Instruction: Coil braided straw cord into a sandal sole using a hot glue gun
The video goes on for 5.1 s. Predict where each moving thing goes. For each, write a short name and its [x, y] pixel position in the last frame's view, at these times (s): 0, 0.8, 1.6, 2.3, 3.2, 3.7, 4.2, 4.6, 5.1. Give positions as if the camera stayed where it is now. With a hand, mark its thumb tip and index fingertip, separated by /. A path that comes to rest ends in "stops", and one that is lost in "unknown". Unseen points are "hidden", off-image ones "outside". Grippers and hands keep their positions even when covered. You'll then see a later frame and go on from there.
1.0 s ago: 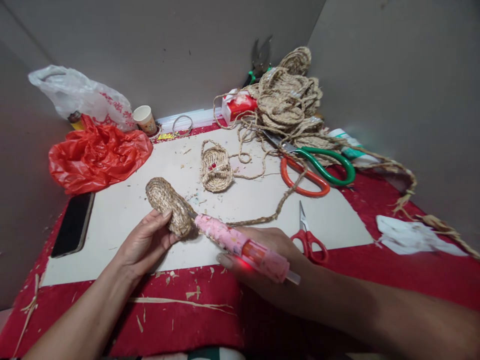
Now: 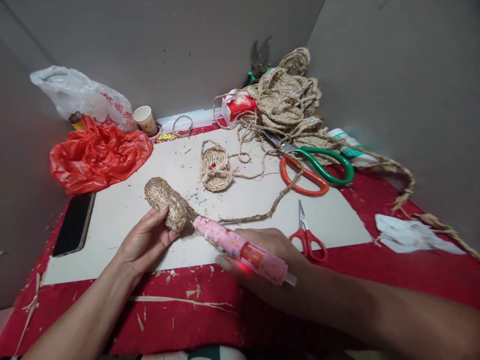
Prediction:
coiled straw sandal sole: [167, 203] [166, 203] [148, 205] [161, 208] [165, 217] [166, 217] [169, 222] [171, 220] [174, 223]
pink hot glue gun: [241, 250] [238, 256] [213, 301] stops
braided straw cord: [257, 218] [257, 218] [257, 218] [213, 234] [216, 250] [212, 252] stops
left hand: [170, 210]/[171, 205] [171, 210]/[169, 207] [159, 217]/[160, 210] [168, 222]/[173, 215] [177, 225]/[178, 224] [176, 226]/[179, 222] [184, 228]/[185, 225] [179, 224]/[184, 221] [179, 221]/[189, 221]
right hand: [220, 259]/[251, 270] [221, 264]/[251, 274] [225, 290]/[219, 270] [176, 216]/[187, 212] [177, 226]/[192, 224] [177, 219]/[191, 223] [178, 228]/[191, 228] [180, 217]/[194, 220] [183, 221]/[190, 227]

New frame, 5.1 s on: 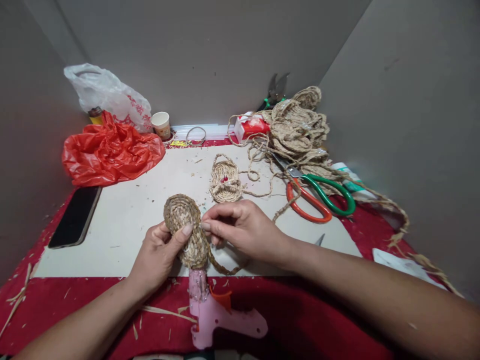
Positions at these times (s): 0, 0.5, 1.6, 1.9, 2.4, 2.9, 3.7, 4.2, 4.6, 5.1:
coiled straw sandal sole: [187, 229] [181, 222] [169, 214] [162, 210] [163, 211] [164, 209] [240, 116] hidden [172, 300] [167, 317]
braided straw cord: [229, 272] [229, 272] [229, 272] [202, 230] [204, 233] [267, 221] hidden hidden hidden [366, 271]
left hand: [192, 228]/[199, 228] [186, 221]/[192, 221] [176, 212]/[180, 215] [169, 208]/[171, 210] [169, 208]/[169, 209] [173, 205]/[170, 204] [205, 188]/[205, 179] [61, 244]/[66, 273] outside/[49, 234] [16, 260]/[17, 329]
right hand: [199, 228]/[204, 235] [202, 216]/[207, 225] [201, 222]/[200, 225] [195, 242]/[194, 228] [198, 240]/[199, 245] [191, 241]/[208, 252] [292, 175]/[253, 184] unknown

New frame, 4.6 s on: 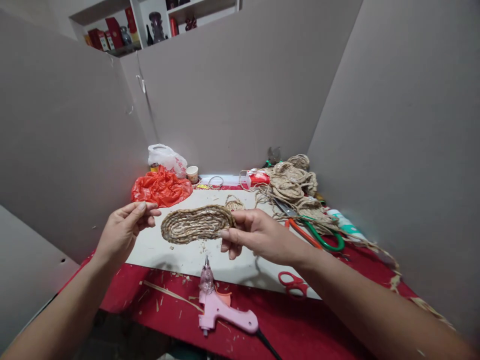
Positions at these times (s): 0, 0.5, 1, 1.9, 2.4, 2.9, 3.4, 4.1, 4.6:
coiled straw sandal sole: [197, 224] [192, 250] [193, 258] [193, 275] [195, 278] [194, 259] [185, 250] [187, 252] [190, 253]
pink hot glue gun: [218, 307] [218, 307] [218, 307] [218, 307] [218, 307] [218, 307] [218, 307] [289, 253] [240, 266]
braided straw cord: [259, 203] [272, 232] [268, 236] [277, 255] [284, 262] [273, 247] [229, 241] stops
left hand: [152, 204]/[155, 207] [149, 210]/[140, 237] [202, 251]/[202, 244] [206, 259]/[199, 251] [207, 264]/[200, 255] [205, 242]/[200, 238] [195, 232]/[191, 227] [197, 236]/[194, 230] [200, 238]/[197, 232]
right hand: [217, 236]/[223, 240] [211, 259]/[219, 265] [215, 264]/[222, 270] [213, 268]/[224, 275] [207, 271]/[217, 277] [208, 256]/[216, 259] [228, 261]/[224, 240] [262, 261]/[245, 255] [224, 272]/[219, 268]

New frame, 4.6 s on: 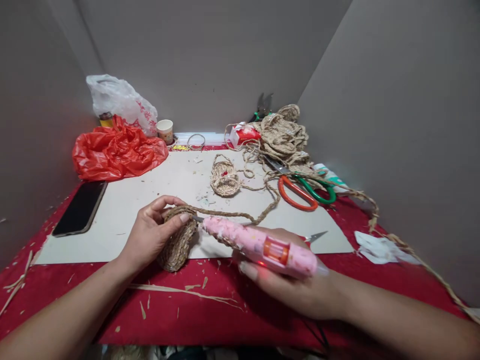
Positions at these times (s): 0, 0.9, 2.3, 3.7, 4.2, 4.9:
pink hot glue gun: [259, 248] [249, 232] [254, 230] [256, 235] [259, 235] [258, 243]
left hand: [191, 216]/[184, 208] [198, 223]/[194, 216] [192, 217]/[187, 211] [186, 213]/[182, 206] [184, 213]/[182, 206] [182, 210]/[179, 205]
right hand: [239, 262]/[227, 255] [231, 245]/[231, 253] [235, 244]/[226, 245] [235, 247]/[241, 255] [234, 248]/[232, 254] [239, 255]/[233, 254]

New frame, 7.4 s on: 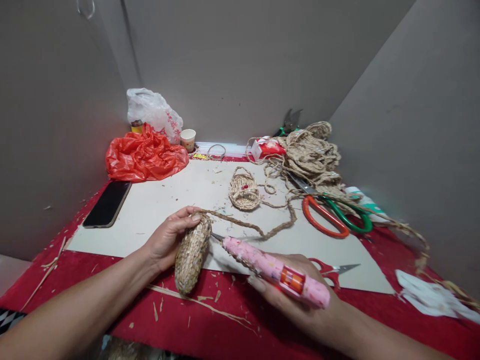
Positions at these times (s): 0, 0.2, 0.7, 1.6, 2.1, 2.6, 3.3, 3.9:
coiled straw sandal sole: [193, 253] [193, 255] [195, 258] [178, 238] [184, 247] [183, 247] [184, 241] [184, 242]
pink hot glue gun: [275, 272] [277, 272] [278, 268] [237, 297] [242, 319] stops
braided straw cord: [259, 231] [259, 231] [259, 231] [259, 231] [219, 216] [215, 216] [212, 226] [208, 230]
left hand: [204, 220]/[203, 216] [205, 222]/[204, 217] [209, 225]/[209, 221] [188, 211]/[184, 204] [194, 226]/[190, 208] [194, 224]/[179, 196] [192, 212]/[184, 202] [190, 210]/[181, 199]
right hand: [251, 281]/[242, 283] [253, 278]/[243, 281] [254, 272]/[249, 281] [259, 320]/[254, 296] [222, 234]/[204, 218] [221, 235]/[207, 226] [212, 240]/[201, 227] [208, 244]/[201, 235]

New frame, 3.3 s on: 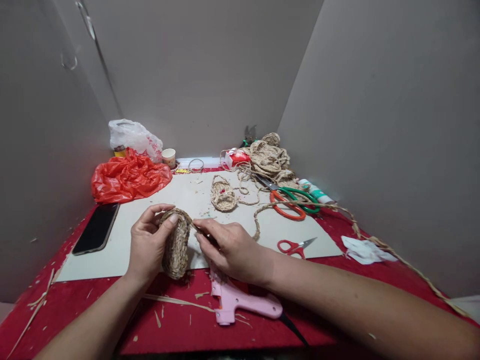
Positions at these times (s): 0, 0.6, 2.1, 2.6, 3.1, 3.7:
coiled straw sandal sole: [176, 243] [177, 244] [181, 226] [175, 228] [175, 228] [170, 229]
braided straw cord: [199, 229] [197, 233] [255, 226] [254, 226] [251, 227] [247, 231]
left hand: [180, 216]/[173, 210] [178, 215]/[170, 209] [183, 216]/[186, 213] [183, 216]/[181, 219] [183, 216]/[183, 223] [180, 217]/[179, 215]
right hand: [200, 238]/[190, 229] [197, 242]/[191, 236] [194, 240]/[188, 208] [196, 241]/[186, 221] [193, 243]/[181, 221] [190, 252]/[180, 220]

